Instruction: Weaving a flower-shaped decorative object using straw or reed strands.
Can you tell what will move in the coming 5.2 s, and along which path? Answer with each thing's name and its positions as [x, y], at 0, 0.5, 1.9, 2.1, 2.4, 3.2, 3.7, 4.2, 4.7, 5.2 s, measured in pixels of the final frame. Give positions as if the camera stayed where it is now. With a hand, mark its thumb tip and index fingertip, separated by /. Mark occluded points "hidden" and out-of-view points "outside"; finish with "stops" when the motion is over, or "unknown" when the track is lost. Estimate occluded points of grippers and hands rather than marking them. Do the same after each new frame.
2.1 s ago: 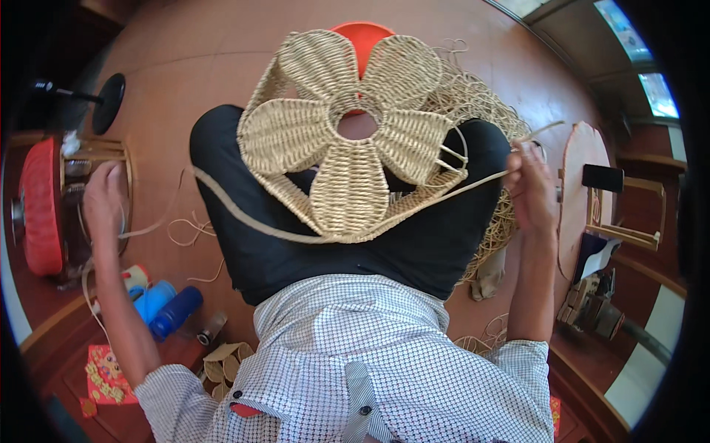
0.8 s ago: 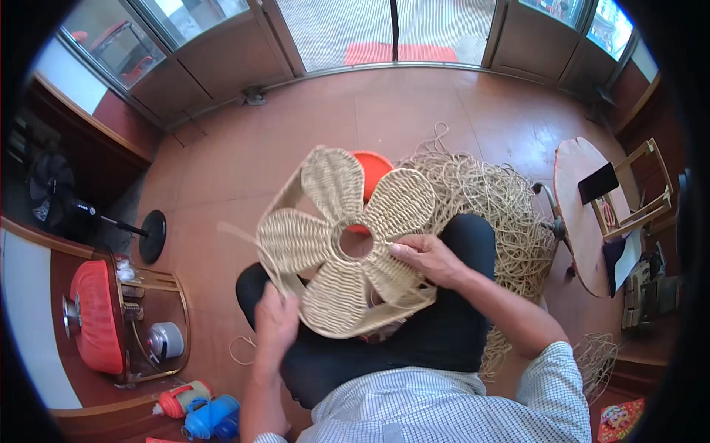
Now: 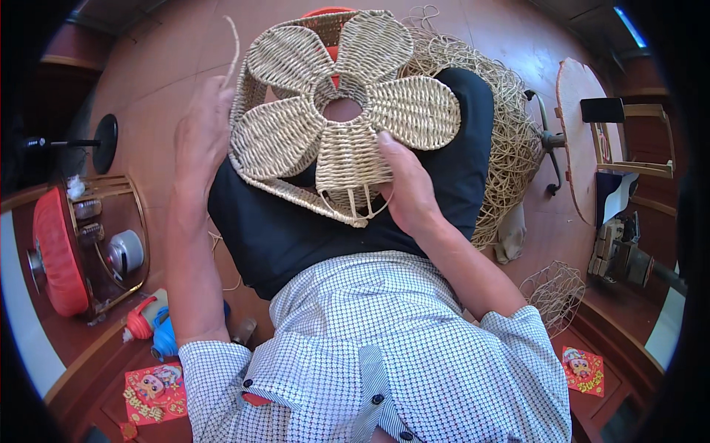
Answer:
long straw strand: [234, 61] [293, 219] [320, 230] [328, 233] [326, 237] [331, 234] [333, 229] [344, 211] [277, 292] [344, 217]
left hand: [225, 93]/[222, 91] [264, 239]/[270, 243] [307, 253]/[312, 248] [314, 261]/[317, 256] [313, 262]/[316, 254] [318, 252]/[321, 246] [320, 241]/[322, 239] [337, 215]/[336, 222] [338, 211]/[327, 225] [335, 220]/[334, 216]
right hand: [391, 135]/[359, 135] [379, 197]/[361, 190] [361, 217]/[357, 194] [363, 218]/[357, 196] [362, 217]/[357, 193] [361, 220]/[357, 196] [360, 222]/[360, 199] [358, 221]/[356, 202] stops

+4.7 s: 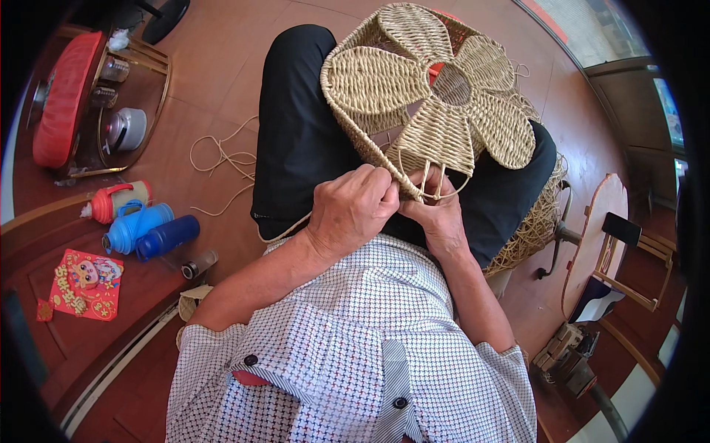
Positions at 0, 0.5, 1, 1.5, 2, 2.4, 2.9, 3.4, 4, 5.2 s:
long straw strand: [286, 231] [394, 191] [391, 186] [395, 185] [414, 189] [419, 198] [421, 191] [422, 193] [421, 202] [425, 206]
left hand: [390, 183]/[375, 190] [384, 189]/[386, 185] [383, 187]/[379, 181] [382, 185]/[380, 175] [401, 177]/[406, 169] [410, 177]/[413, 165] [409, 179]/[410, 171] [408, 191]/[420, 183] [399, 199]/[414, 183] [404, 195]/[408, 190]
right hand: [397, 202]/[406, 185] [394, 204]/[404, 185] [400, 212]/[394, 178] [397, 208]/[391, 178] [398, 209]/[391, 181] [398, 212]/[388, 178] [415, 203]/[404, 176] [417, 190]/[403, 178] [430, 204]/[420, 207] [421, 215]/[416, 209]

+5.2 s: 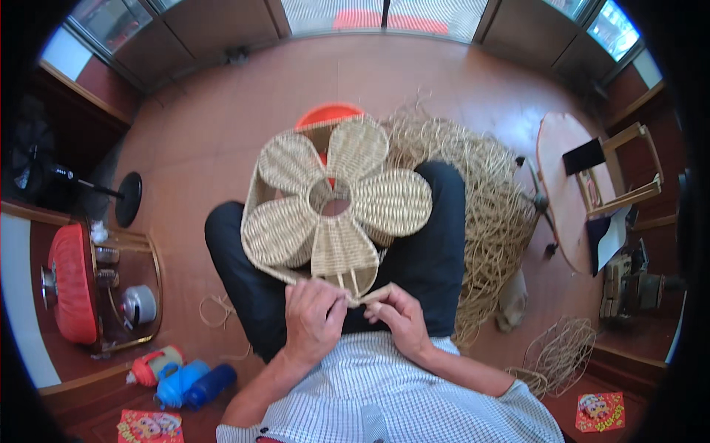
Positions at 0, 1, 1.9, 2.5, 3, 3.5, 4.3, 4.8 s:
long straw strand: [368, 298] [364, 301] [364, 277] [360, 299] [371, 299] [354, 289] [372, 295] [369, 287]
left hand: [344, 301]/[343, 297] [352, 304]/[350, 298] [349, 296]/[344, 296] [347, 300]/[346, 294] [352, 302]/[350, 295] [347, 293]/[342, 288] [351, 303]/[351, 293] [356, 296]/[356, 292]
right hand: [371, 304]/[367, 301] [368, 300]/[366, 307] [370, 292]/[359, 287] [370, 293]/[363, 299] [368, 306]/[364, 300] [366, 291]/[352, 287] [373, 295]/[366, 299] [376, 290]/[372, 288]

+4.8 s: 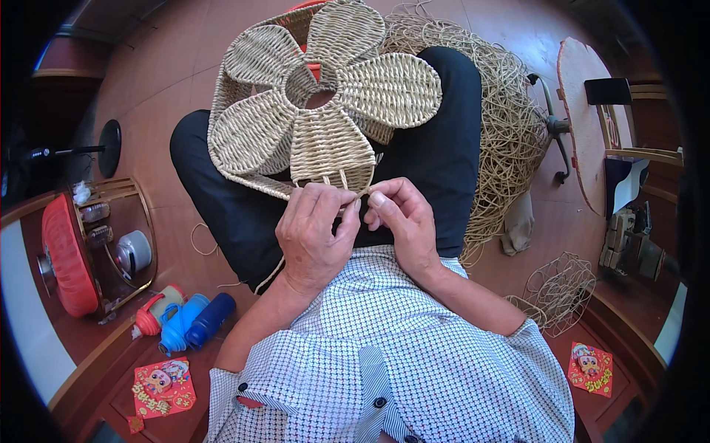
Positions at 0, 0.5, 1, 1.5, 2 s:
long straw strand: [364, 193] [356, 194] [349, 202] [342, 208] [341, 206]
left hand: [348, 204]/[348, 198] [349, 202]/[347, 197] [333, 198]/[337, 190] [308, 187]/[313, 173] [306, 192]/[310, 177]
right hand: [373, 196]/[368, 193] [365, 188]/[357, 190] [361, 194]/[351, 194] [358, 195]/[348, 191] [356, 194]/[353, 186]

